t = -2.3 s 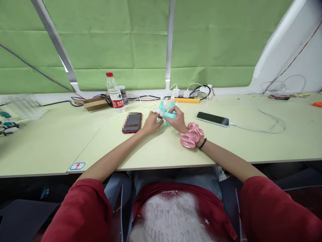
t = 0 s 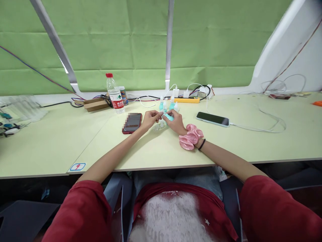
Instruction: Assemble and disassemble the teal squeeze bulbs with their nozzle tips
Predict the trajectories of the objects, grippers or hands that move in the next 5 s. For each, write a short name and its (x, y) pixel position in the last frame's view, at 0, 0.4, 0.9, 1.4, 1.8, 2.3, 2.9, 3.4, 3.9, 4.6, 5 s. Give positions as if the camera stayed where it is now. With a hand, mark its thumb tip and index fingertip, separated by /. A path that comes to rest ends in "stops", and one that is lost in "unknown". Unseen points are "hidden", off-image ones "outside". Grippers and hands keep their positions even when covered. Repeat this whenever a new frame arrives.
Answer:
teal squeeze bulb: (170, 118) (170, 118) (169, 118) (168, 118) (167, 121) (169, 121) (169, 116) (166, 121) (164, 123) (167, 119) (165, 122)
clear nozzle tip: (163, 114) (163, 113) (162, 112) (162, 113) (161, 116) (160, 115) (159, 122) hidden hidden hidden hidden
left hand: (163, 112)/(162, 118) (163, 113)/(163, 118) (160, 113)/(162, 115) (158, 112)/(160, 113) (159, 110)/(161, 112) (159, 112)/(160, 115) (160, 118)/(160, 118) (162, 112)/(159, 120) (162, 114)/(162, 118) (161, 114)/(159, 118) (161, 123)/(159, 120)
right hand: (164, 116)/(166, 115) (164, 116)/(167, 117) (164, 117)/(167, 116) (163, 117)/(166, 116) (163, 115)/(166, 117) (164, 113)/(166, 116) (162, 118)/(166, 115) (160, 122)/(162, 120) (159, 125)/(160, 126) (162, 120)/(163, 120) (160, 123)/(161, 123)

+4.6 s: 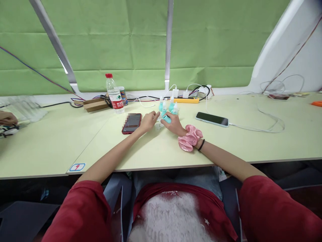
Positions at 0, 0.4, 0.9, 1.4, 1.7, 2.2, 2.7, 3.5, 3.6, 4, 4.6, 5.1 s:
teal squeeze bulb: (167, 120) (164, 123) (166, 126) stops
teal squeeze bulb: (175, 113) (175, 113) (175, 113) (175, 113) (174, 117) (180, 109) (171, 117) stops
clear nozzle tip: (176, 108) (176, 108) (176, 108) (176, 108) (176, 108) (181, 99) (166, 111) stops
left hand: (160, 115)/(158, 118) (160, 123)/(159, 120) (159, 123)/(158, 120) (160, 119)/(158, 120) (161, 119)/(159, 119) (161, 115)/(160, 119) (167, 115)/(166, 118) (165, 113)/(164, 118) (165, 114)/(165, 117) (166, 112)/(167, 114) (166, 113)/(166, 115) (166, 112)/(165, 112)
right hand: (162, 120)/(163, 121) (160, 123)/(161, 123) (161, 122)/(161, 119) (175, 107)/(182, 97) (174, 111)/(178, 103) (176, 109)/(177, 108) (165, 116)/(167, 116) (165, 117)/(170, 118) (166, 117)/(170, 118) (167, 115)/(169, 114) (167, 116)/(169, 116) (166, 115)/(167, 114)

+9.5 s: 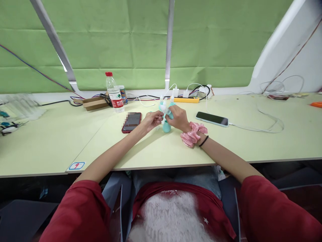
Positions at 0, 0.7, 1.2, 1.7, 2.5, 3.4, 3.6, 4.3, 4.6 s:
teal squeeze bulb: (171, 115) (171, 114) (171, 114) (172, 113) (171, 117) (169, 118) (168, 118) (178, 108) (176, 113)
clear nozzle tip: (165, 110) (164, 111) (162, 113) (165, 110) (160, 113) (162, 116) (161, 116) hidden hidden
left hand: (164, 112)/(161, 115) (162, 114)/(160, 117) (162, 118)/(159, 120) (163, 118)/(162, 120) (161, 105)/(158, 117) (164, 110)/(161, 119) (163, 110)/(160, 118) (161, 120)/(164, 117) (162, 123)/(166, 117)
right hand: (168, 114)/(168, 113) (169, 114)/(169, 112) (170, 115)/(170, 113) (170, 114)/(170, 112) (168, 118)/(168, 117) (166, 118)/(166, 118) (165, 118)/(165, 118) (176, 106)/(178, 110) (174, 110)/(176, 112)

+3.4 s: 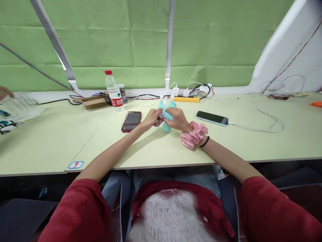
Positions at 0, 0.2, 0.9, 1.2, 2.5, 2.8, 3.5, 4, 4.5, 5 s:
teal squeeze bulb: (166, 127) (166, 127) (166, 127) (166, 127) (167, 124) (164, 118) (152, 116) stops
teal squeeze bulb: (169, 117) (169, 117) (178, 107) (176, 112) hidden hidden (176, 113) stops
teal squeeze bulb: hidden hidden (165, 112) (165, 112) hidden hidden (170, 100) (167, 111) (171, 111) (173, 111)
clear nozzle tip: hidden hidden (165, 104) (165, 104) hidden hidden (161, 92) (158, 104) (161, 113) (161, 114)
left hand: (164, 109)/(161, 118) (163, 108)/(160, 117) (161, 119)/(164, 116) (162, 123)/(166, 116) (171, 126)/(170, 123) (169, 117)/(166, 115) (157, 102)/(156, 102) (153, 95)/(157, 100) (163, 113)/(162, 113) (163, 118)/(164, 115)
right hand: (166, 117)/(166, 117) (165, 117)/(165, 117) (176, 105)/(178, 109) (174, 109)/(176, 111) unknown

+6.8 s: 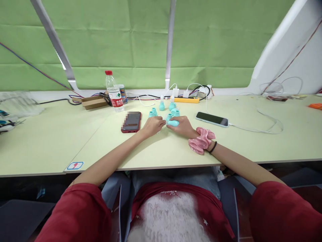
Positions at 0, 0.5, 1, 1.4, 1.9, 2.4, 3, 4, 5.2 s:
teal squeeze bulb: (173, 123) (172, 124) (172, 125) (172, 124) (172, 124) (172, 125) (176, 119) (171, 124) (182, 115)
left hand: (164, 123)/(164, 125) (163, 122)/(164, 124) (163, 124)/(162, 127) (162, 123)/(162, 124) (163, 122)/(164, 124) (162, 124)/(163, 126) (159, 117)/(159, 119) (166, 118)/(160, 129) (168, 127)/(166, 123)
right hand: (168, 125)/(169, 122) (169, 126)/(168, 123) (169, 127)/(168, 124) (168, 126)/(167, 123) (168, 125)/(168, 122) (169, 127)/(168, 125) (170, 120)/(172, 117) (164, 128)/(166, 130) (176, 112)/(177, 112)

